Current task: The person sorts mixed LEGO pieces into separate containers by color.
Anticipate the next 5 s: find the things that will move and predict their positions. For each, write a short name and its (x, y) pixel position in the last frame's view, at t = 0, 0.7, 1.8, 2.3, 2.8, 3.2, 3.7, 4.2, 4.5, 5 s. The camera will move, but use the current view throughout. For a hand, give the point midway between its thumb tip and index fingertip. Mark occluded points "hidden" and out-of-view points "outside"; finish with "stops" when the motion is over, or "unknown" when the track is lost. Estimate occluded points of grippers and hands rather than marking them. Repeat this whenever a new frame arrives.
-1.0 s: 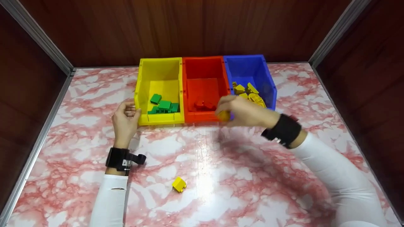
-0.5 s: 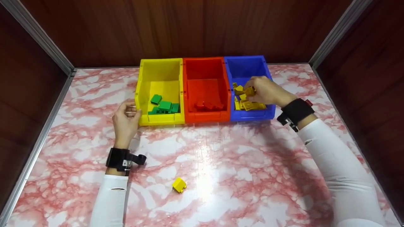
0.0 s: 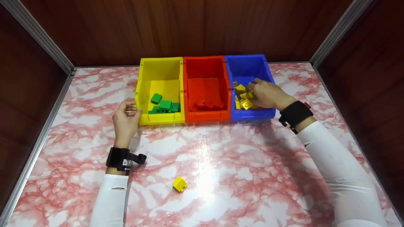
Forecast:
yellow LEGO brick: (251, 95) (259, 133) (259, 133) (259, 133) (259, 133) (259, 133) (259, 133) (259, 133) (260, 134) (256, 119)
yellow LEGO brick: (179, 184) (179, 184) hidden (217, 147) (245, 102) (250, 95) hidden hidden hidden hidden
right hand: (251, 94) (200, 147) (189, 182) (217, 150) (245, 106) (248, 97) (250, 106) (255, 134) (259, 137) (255, 123)

